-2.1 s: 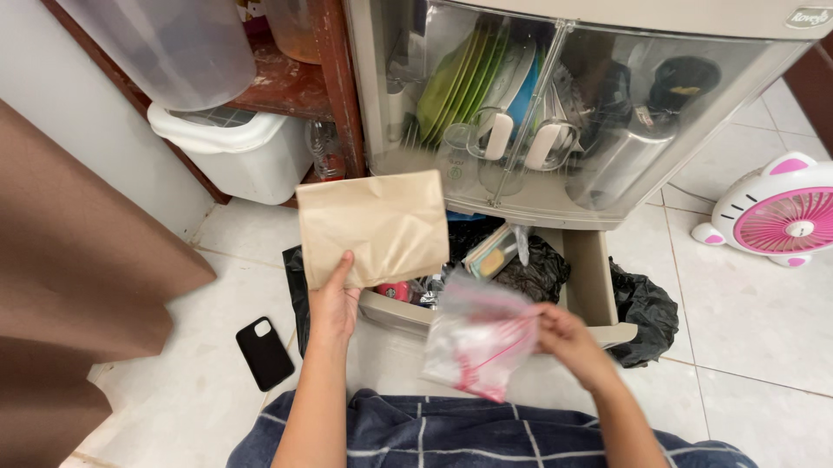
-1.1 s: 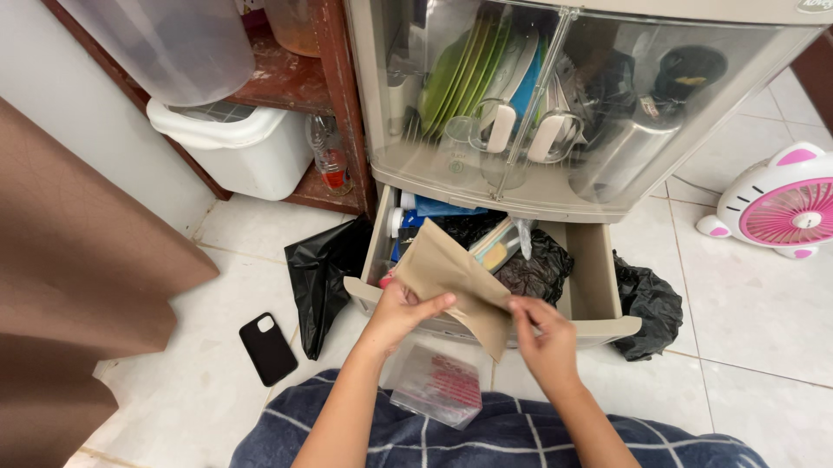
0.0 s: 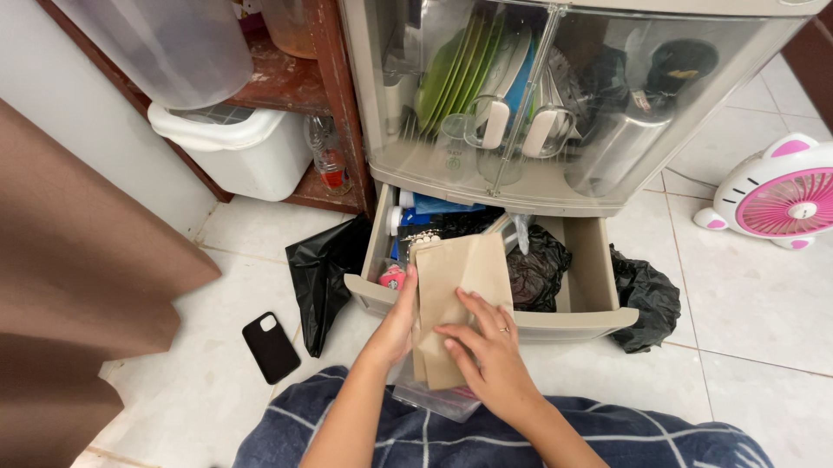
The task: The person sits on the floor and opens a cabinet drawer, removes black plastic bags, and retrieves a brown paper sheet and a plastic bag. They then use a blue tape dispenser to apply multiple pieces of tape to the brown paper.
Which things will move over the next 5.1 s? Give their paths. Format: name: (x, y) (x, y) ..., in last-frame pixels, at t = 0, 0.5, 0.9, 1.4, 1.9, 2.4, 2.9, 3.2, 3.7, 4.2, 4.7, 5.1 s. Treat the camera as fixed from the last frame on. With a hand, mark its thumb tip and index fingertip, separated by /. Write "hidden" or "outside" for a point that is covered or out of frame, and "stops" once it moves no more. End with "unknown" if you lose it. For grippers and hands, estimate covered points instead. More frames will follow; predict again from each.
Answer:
brown paper sheet: (461, 299) hidden (433, 412) (447, 425) (450, 411) (428, 405) (451, 415) stops
small clear bag with red print: (440, 400) (440, 400) (485, 405) (527, 410) (557, 413) (455, 383) (456, 377) (457, 389) stops
large translucent plastic bag: (521, 233) (521, 233) (521, 233) (521, 233) (521, 233) (521, 233) (520, 231) (512, 236) (512, 254) (485, 285) (479, 286) (496, 277)
left hand: (417, 276)/(442, 271) (436, 351)/(439, 327) (425, 366)/(413, 346) (404, 377)/(410, 372) (406, 357)/(416, 348) (403, 331)/(391, 326) (464, 372)/(455, 364) (468, 315)/(475, 314) (468, 296)/(463, 277) (443, 291)/(439, 269) (446, 309)/(452, 297) (402, 277)/(408, 277)
right hand: (449, 344)/(437, 329) (479, 356)/(480, 340) (475, 368)/(477, 374) (492, 352)/(469, 369) (578, 353)/(568, 340) (475, 371)/(469, 355) (510, 257)/(514, 245) (501, 271)/(498, 257) (493, 318)/(488, 306) (445, 367)/(437, 352) (510, 301)/(525, 278) (501, 333)/(508, 356)

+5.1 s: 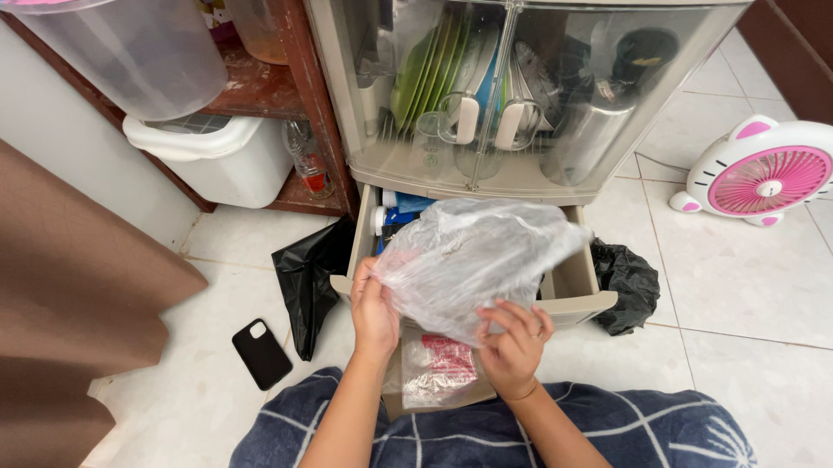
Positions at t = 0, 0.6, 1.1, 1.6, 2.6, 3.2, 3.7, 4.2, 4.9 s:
brown paper sheet: (432, 387) (432, 387) (432, 387) (432, 387) (410, 382) (424, 382) (595, 351) (424, 380) (446, 350)
small clear bag with red print: (439, 369) (439, 369) (439, 369) (439, 369) (445, 368) (470, 372) (470, 359) (470, 345) (479, 356)
large translucent plastic bag: (475, 266) (462, 269) (448, 301) (433, 285) (376, 277) (393, 271) (477, 336) (517, 368) (474, 348)
left hand: (383, 272)/(389, 272) (362, 267)/(357, 259) (377, 266)/(369, 251) (346, 288)/(371, 276) (346, 281)/(327, 263) (364, 297)/(350, 239) (461, 362)/(460, 267) (435, 376)/(444, 323) (421, 371)/(429, 300)
right hand: (483, 320)/(490, 342) (479, 339)/(479, 351) (509, 281)/(514, 275) (510, 323)/(483, 293) (449, 371)/(486, 346) (498, 363)/(500, 344) (592, 322)/(573, 310) (477, 364)/(466, 349) (478, 364)/(488, 354)

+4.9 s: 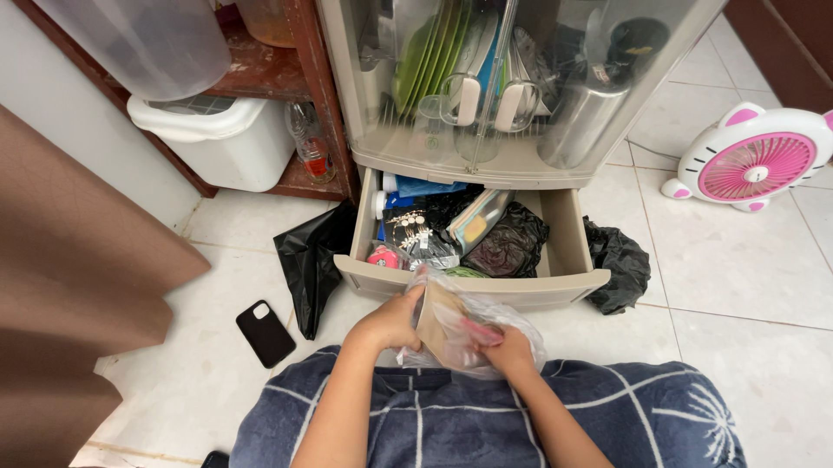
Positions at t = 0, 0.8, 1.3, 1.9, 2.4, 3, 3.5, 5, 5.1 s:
brown paper sheet: (445, 325) (433, 356) (437, 353) (431, 355) (416, 349) stops
small clear bag with red print: (476, 335) (473, 331) (470, 328) (465, 333) (457, 336) (461, 335) stops
large translucent plastic bag: (471, 330) (458, 345) (463, 343) (457, 332) (453, 339) stops
clear zip pouch with teal trim: (478, 220) (478, 220) (478, 220) (478, 220) (465, 215) (488, 218) (534, 234) (520, 213) (520, 213)
left hand: (420, 350)/(427, 282) (402, 309)/(418, 302) (407, 325)/(419, 325) (387, 300)/(395, 285) (385, 293)/(395, 276) (388, 289)/(398, 273) (397, 288)/(407, 274) stops
right hand: (475, 346)/(485, 336) (470, 355)/(467, 326) (469, 331)/(475, 315) (451, 358)/(449, 346) (482, 241)/(458, 213) (501, 230)/(500, 219) (585, 224)/(578, 222) (440, 239)/(442, 222) (446, 237)/(448, 226)

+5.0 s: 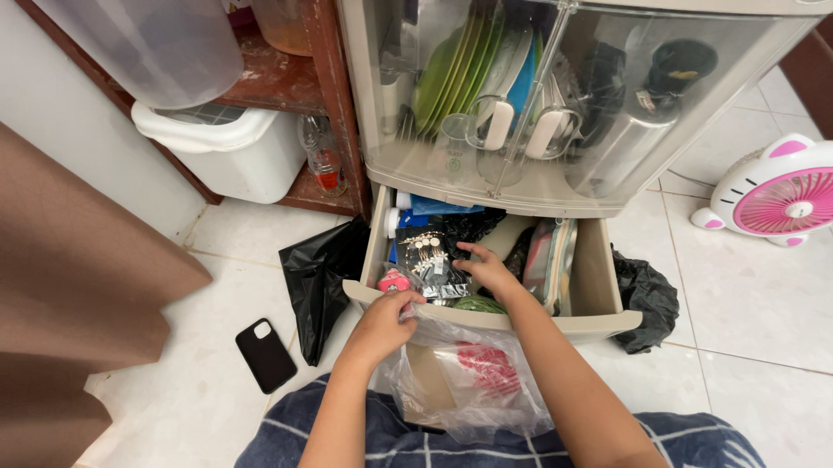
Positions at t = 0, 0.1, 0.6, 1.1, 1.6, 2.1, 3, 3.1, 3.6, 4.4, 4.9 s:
crumpled black plastic bag: (471, 229) (470, 230) (525, 263) (524, 274) (474, 300) (508, 246) (529, 243) stops
black packet of pearl hair clips: (431, 263) (431, 263) (431, 263) (431, 263) (431, 263) (431, 263) (458, 247) (475, 240) (487, 238) stops
bundle of green cord in plastic: (479, 304) (479, 304) (479, 304) (479, 304) (479, 304) (479, 304) (479, 304) (479, 304) (479, 304) (472, 289) (476, 258)
left hand: (412, 321)/(419, 300) (410, 322)/(419, 301) (415, 324)/(419, 302) (475, 308)/(440, 264) (451, 296)/(447, 283) (443, 293)/(424, 255) (405, 302)/(400, 289) (406, 302)/(399, 291) (406, 302)/(402, 298) stops
right hand: (454, 263)/(457, 245) (460, 260)/(462, 248) (565, 283)/(571, 271) (560, 290)/(548, 294) (508, 313)/(503, 307) (527, 296)/(522, 263) (481, 254)/(483, 255) (497, 249)/(499, 249) (504, 255)/(536, 237) (462, 296)/(463, 279) (504, 246)/(498, 225)

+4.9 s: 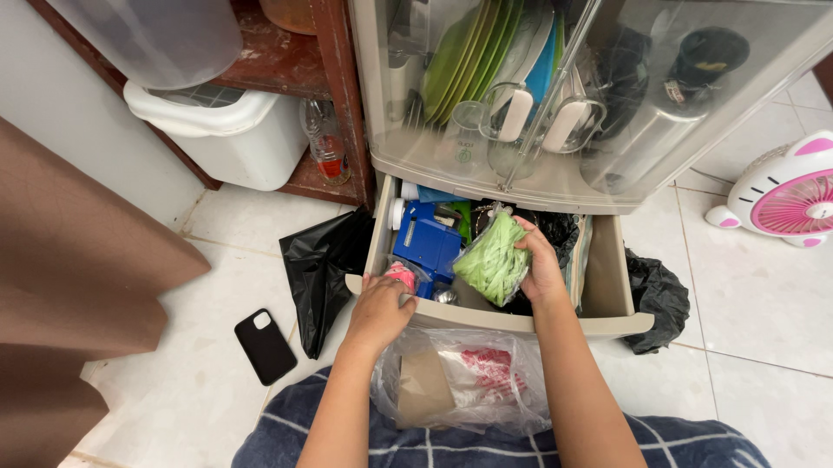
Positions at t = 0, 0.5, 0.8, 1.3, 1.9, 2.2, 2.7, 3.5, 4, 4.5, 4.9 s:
large translucent plastic bag: (461, 381) (461, 381) (461, 381) (457, 380) (469, 377) (470, 381) (464, 383) (452, 380) (438, 380) (430, 372) (438, 380)
bundle of green cord in plastic: (495, 259) (492, 274) (490, 285) stops
silver metal piece in plastic wrap: (445, 295) (445, 295) (448, 295) (460, 284) (530, 291) (510, 316) (505, 310) (475, 347) (462, 363) stops
pink item in clear wrapper: (400, 276) (400, 276) (400, 276) (400, 276) (400, 276) (400, 276) (400, 276) (400, 276) (400, 276) (417, 246) (386, 243)
left hand: (415, 300)/(409, 298) (412, 304)/(401, 293) (418, 353)/(385, 344) (404, 344)/(384, 346) (415, 316)/(411, 321) (396, 316)/(406, 319) (403, 331)/(405, 319) (383, 350)/(391, 346) (382, 340)/(386, 342) (377, 315)/(381, 322) (396, 254)/(369, 231)
right hand: (520, 242)/(513, 219) (471, 269)/(467, 258) (443, 308)/(461, 295) (455, 299)/(467, 278) (563, 280)/(512, 273) (539, 298)/(487, 300) (539, 300)/(489, 292) (450, 397)/(437, 369) (396, 281)/(418, 253) (419, 246)/(429, 234) (427, 230)/(407, 232)

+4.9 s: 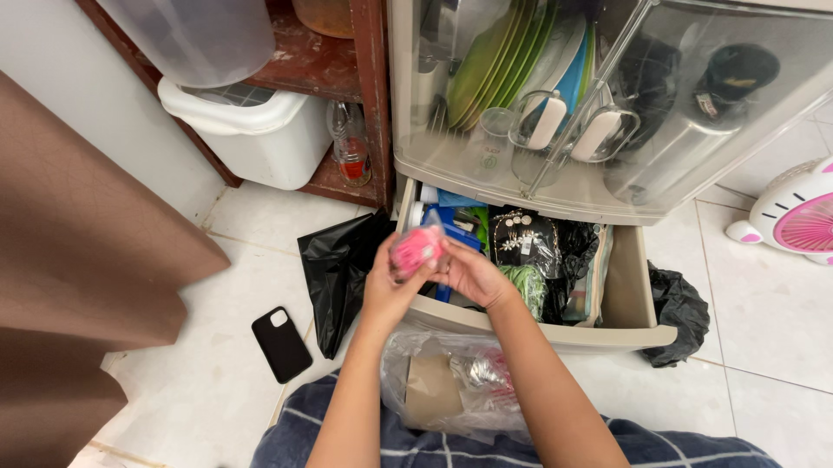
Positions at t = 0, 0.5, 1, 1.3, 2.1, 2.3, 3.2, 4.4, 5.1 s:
pink item in clear wrapper: (415, 250) (350, 245) (351, 247) (343, 249) (340, 253) (359, 255) (422, 274) stops
blue label gun tape dispenser: (453, 238) (453, 238) (449, 249) (462, 250) (506, 264) (564, 289) (615, 323) (592, 317) (606, 327)
left hand: (425, 261)/(398, 237) (357, 244)/(344, 241) (355, 247)/(346, 242) (347, 247)/(341, 242) (345, 252)/(338, 244) (364, 256)/(358, 246) (433, 279)/(415, 271) stops
right hand: (454, 238)/(433, 239) (417, 292)/(455, 294) (418, 294)/(451, 292) (441, 295)/(463, 295) (537, 308)/(520, 319) (555, 366)/(530, 348) (557, 380)/(553, 373) (545, 383)/(542, 370) (557, 399)/(551, 379)

